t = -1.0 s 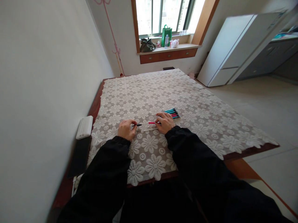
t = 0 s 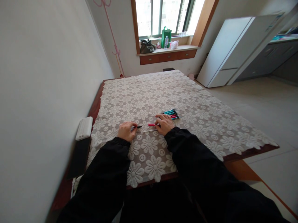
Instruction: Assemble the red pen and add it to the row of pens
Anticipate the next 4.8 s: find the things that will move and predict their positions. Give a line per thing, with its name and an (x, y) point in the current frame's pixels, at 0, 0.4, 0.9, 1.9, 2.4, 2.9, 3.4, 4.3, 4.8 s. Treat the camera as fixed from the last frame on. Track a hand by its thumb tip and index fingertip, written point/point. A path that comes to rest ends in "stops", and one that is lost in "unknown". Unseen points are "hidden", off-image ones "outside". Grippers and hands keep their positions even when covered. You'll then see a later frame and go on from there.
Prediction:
left hand: (136, 128)/(137, 126) (136, 127)/(137, 126) (136, 128)/(137, 127) (140, 132)/(141, 132) (140, 132)/(141, 132) (141, 132)/(142, 133) (141, 132)/(142, 132) (136, 128)/(136, 127) (136, 128)/(137, 127)
right hand: (156, 125)/(156, 125) (156, 125)/(155, 125) (156, 125)/(156, 125) (152, 131)/(152, 131) (151, 131)/(152, 131) (150, 132)/(151, 132) (153, 132)/(153, 131) (154, 126)/(154, 125) (153, 125)/(151, 126)

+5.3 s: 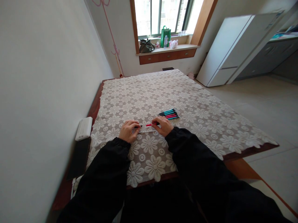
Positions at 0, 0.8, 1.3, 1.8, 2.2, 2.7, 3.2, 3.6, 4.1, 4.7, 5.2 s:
red pen barrel: (150, 125) (153, 126) (153, 121) (153, 122) (151, 124) (149, 127) (149, 128) (149, 127) (153, 126) (152, 128) (149, 130)
white ink refill: (148, 131) (148, 131) (148, 131) (145, 125) (144, 126) hidden hidden hidden (144, 129) (144, 128) (143, 131)
left hand: (139, 128)/(140, 128) (141, 132)/(142, 132) (142, 132)/(142, 132) (135, 127)/(136, 127) (136, 128)/(136, 128) (139, 129)/(140, 129) (139, 131)/(140, 131) (139, 130)/(140, 130) (134, 130)/(135, 130) (141, 129)/(141, 127) (144, 132)/(144, 131)
right hand: (151, 124)/(152, 124) (152, 125)/(152, 125) (152, 123)/(151, 123) (155, 123)/(152, 122) (153, 125)/(149, 124) (149, 129)/(152, 127) (148, 130)/(151, 129) (150, 128)/(149, 127) (152, 128)/(150, 125) (152, 128)/(149, 127) (147, 132)/(146, 130)

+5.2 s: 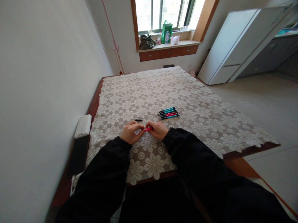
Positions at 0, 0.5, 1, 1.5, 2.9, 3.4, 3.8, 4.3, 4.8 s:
red pen barrel: (149, 129) (149, 125) (147, 130) (153, 121) (152, 122) (152, 124) (149, 127) stops
left hand: (144, 130)/(144, 129) (139, 126)/(139, 125) (142, 129)/(143, 127) (136, 126)/(139, 125) (135, 126)/(136, 125) (135, 126)/(137, 126) (142, 129)/(143, 126) stops
right hand: (147, 131)/(146, 129) (147, 128)/(145, 132) (144, 133)/(147, 135) (150, 123)/(149, 125) (153, 123)/(148, 121) (152, 125)/(147, 123) (149, 128)/(146, 128) stops

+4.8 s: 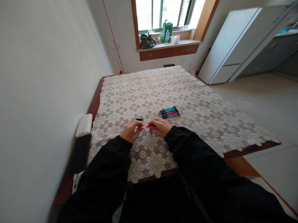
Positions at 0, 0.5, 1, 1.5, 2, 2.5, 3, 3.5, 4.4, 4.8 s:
red pen barrel: (151, 126) (150, 123) (153, 121) (154, 121) (153, 122) (153, 123) (153, 122) (153, 121) (151, 124) (152, 125)
black pen grip tip: (140, 120) (140, 120) (139, 122) (137, 119) (135, 120) (136, 120) (137, 121) (138, 120) (143, 124) (145, 124)
left hand: (143, 127)/(142, 126) (143, 125)/(138, 115) (138, 125)/(140, 120) (135, 121)/(138, 119) (133, 120)/(136, 118) (133, 121)/(137, 119) (134, 121)/(138, 120) (135, 122)/(138, 119) (142, 125)/(143, 122) (142, 126)/(143, 123)
right hand: (150, 127)/(148, 126) (149, 125)/(149, 124) (153, 123)/(152, 120) (151, 122)/(151, 121) (152, 123)/(150, 123) (151, 124)/(150, 124) (151, 124)/(150, 124) (152, 123)/(150, 123) (149, 126)/(147, 126) (150, 125)/(147, 123)

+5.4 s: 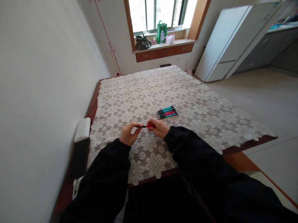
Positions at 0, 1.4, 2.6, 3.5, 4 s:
red pen barrel: (150, 126) (150, 126) (150, 124) (148, 119) (148, 120)
black pen grip tip: (144, 126) (143, 127) (141, 124) (139, 122) (138, 124)
left hand: (141, 128)/(141, 127) (141, 127)/(140, 126) (138, 126)/(138, 123) stops
right hand: (148, 128)/(147, 127) (147, 127)/(147, 127) (148, 124)/(148, 123) (150, 118)/(151, 115) (157, 115)/(153, 118)

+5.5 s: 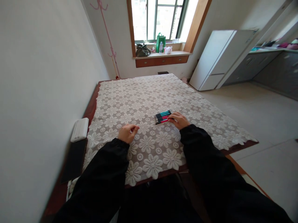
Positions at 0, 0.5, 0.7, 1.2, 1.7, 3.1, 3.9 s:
bunch of teal and red pens: (163, 116) (163, 116) (163, 116) (163, 116) (159, 115) (122, 125) (127, 125)
left hand: (139, 127)/(138, 129) (139, 129)/(139, 131) (140, 129)/(139, 131) (140, 129)/(140, 131) (141, 129)/(141, 132) (129, 121)/(129, 125) (129, 129)/(127, 121)
right hand: (168, 120)/(166, 120) (170, 121)/(170, 121) (170, 121)/(170, 121) (169, 123)/(166, 116) (163, 119)/(159, 114) (135, 133)/(133, 120) (139, 122)/(139, 117)

